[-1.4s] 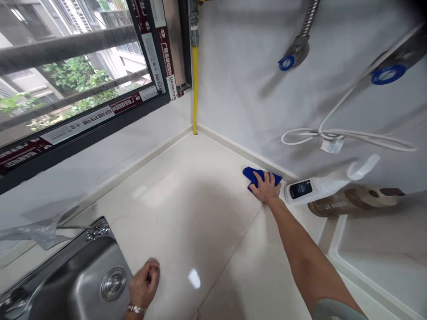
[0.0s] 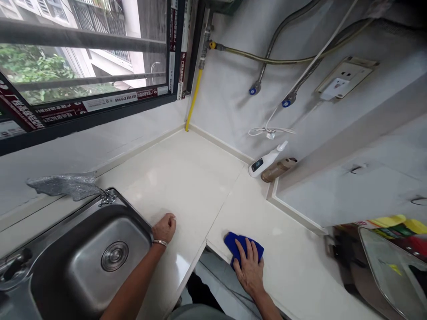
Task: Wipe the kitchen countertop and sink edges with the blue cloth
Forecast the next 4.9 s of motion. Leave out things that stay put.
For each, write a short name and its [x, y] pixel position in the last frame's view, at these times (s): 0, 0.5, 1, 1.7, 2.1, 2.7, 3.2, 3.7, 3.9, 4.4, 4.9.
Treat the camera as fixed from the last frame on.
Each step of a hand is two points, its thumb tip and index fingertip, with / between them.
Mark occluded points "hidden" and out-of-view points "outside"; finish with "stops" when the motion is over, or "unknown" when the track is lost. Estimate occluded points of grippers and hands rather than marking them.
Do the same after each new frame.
blue cloth: [243, 248] [214, 240] [220, 231] [206, 230] [235, 253] [309, 306] [281, 259] [224, 217] [198, 227] [201, 235] [195, 250]
left hand: [170, 219]/[173, 217] [170, 220]/[173, 218] [170, 221]/[173, 219] [169, 220]/[172, 218] [170, 217]/[171, 215] [171, 216]/[172, 214] [171, 219]/[173, 217] [166, 241]/[171, 238] [159, 262]/[163, 258] outside outside
right hand: [238, 258]/[237, 241] [217, 255]/[206, 235] [224, 244]/[213, 228] [201, 237]/[198, 224] [232, 265]/[225, 247] [300, 312]/[298, 292] [270, 257]/[274, 246] [215, 222]/[217, 211] [192, 235]/[191, 220] [195, 247]/[188, 233] [192, 270]/[181, 256]

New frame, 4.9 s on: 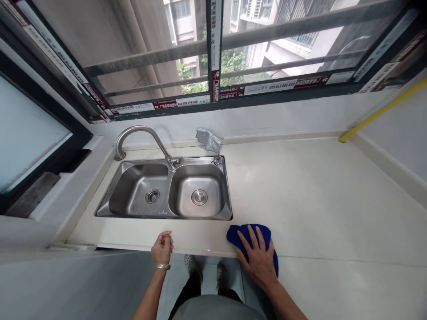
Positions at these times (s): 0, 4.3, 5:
blue cloth: [253, 242] [136, 242] [243, 231]
left hand: [168, 235]/[170, 233] [100, 282]/[111, 276] [142, 231]/[146, 228]
right hand: [240, 249]/[238, 232] [135, 256]/[122, 253] [245, 241]/[234, 231]

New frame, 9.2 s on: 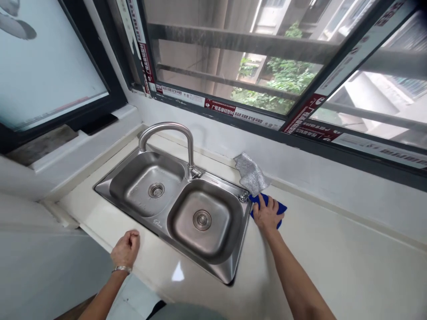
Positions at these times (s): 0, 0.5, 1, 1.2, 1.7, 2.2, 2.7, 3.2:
blue cloth: [270, 208] [273, 195] [265, 203] [263, 205] [265, 200] [266, 200] [262, 211] [257, 238]
right hand: [258, 203]/[260, 195] [257, 191]/[261, 185] [255, 202]/[252, 195] [253, 207]/[251, 199] [253, 202]/[251, 196] [254, 200]/[252, 195] [252, 212]/[250, 205] [246, 241]/[243, 231]

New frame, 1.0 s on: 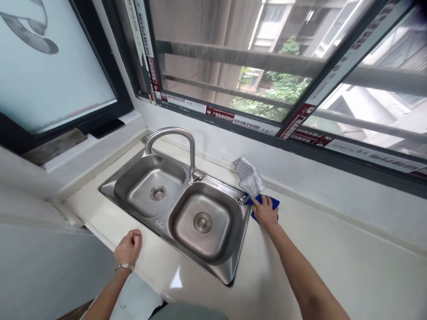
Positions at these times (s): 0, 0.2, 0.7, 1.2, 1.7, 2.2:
blue cloth: [264, 205] [262, 208] [264, 202] [265, 203] [261, 213] [256, 239]
right hand: [254, 205]/[251, 198] [252, 209]/[251, 202] [253, 204]/[251, 199] [253, 203]/[252, 197] [252, 214]/[249, 207] [246, 242]/[242, 232]

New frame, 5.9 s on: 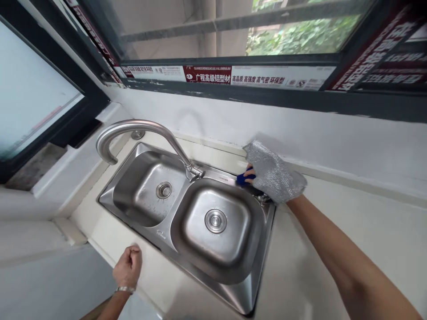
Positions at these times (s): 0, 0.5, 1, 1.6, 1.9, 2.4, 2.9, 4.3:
blue cloth: [246, 179] [241, 176] [290, 196] [291, 225] [285, 252] outside outside [279, 232]
left hand: [133, 251]/[137, 252] [132, 251]/[137, 251] [134, 250]/[138, 250] [136, 248]/[141, 247] [136, 250]/[142, 247] stops
right hand: [247, 172]/[249, 172] [244, 168]/[244, 169] [275, 184]/[274, 177] [275, 217]/[270, 210] [269, 246]/[264, 238] [256, 312]/[248, 297] outside [264, 227]/[264, 218]

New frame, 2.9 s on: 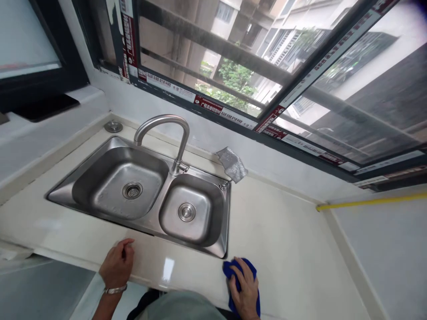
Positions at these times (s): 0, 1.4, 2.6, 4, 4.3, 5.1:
blue cloth: [242, 280] [234, 206] [248, 275] [246, 287] [249, 287] [243, 205]
right hand: [234, 280]/[229, 268] [227, 205]/[225, 200] [240, 269]/[239, 256] [238, 287]/[231, 271] [241, 287]/[233, 270] [236, 201]/[235, 193]

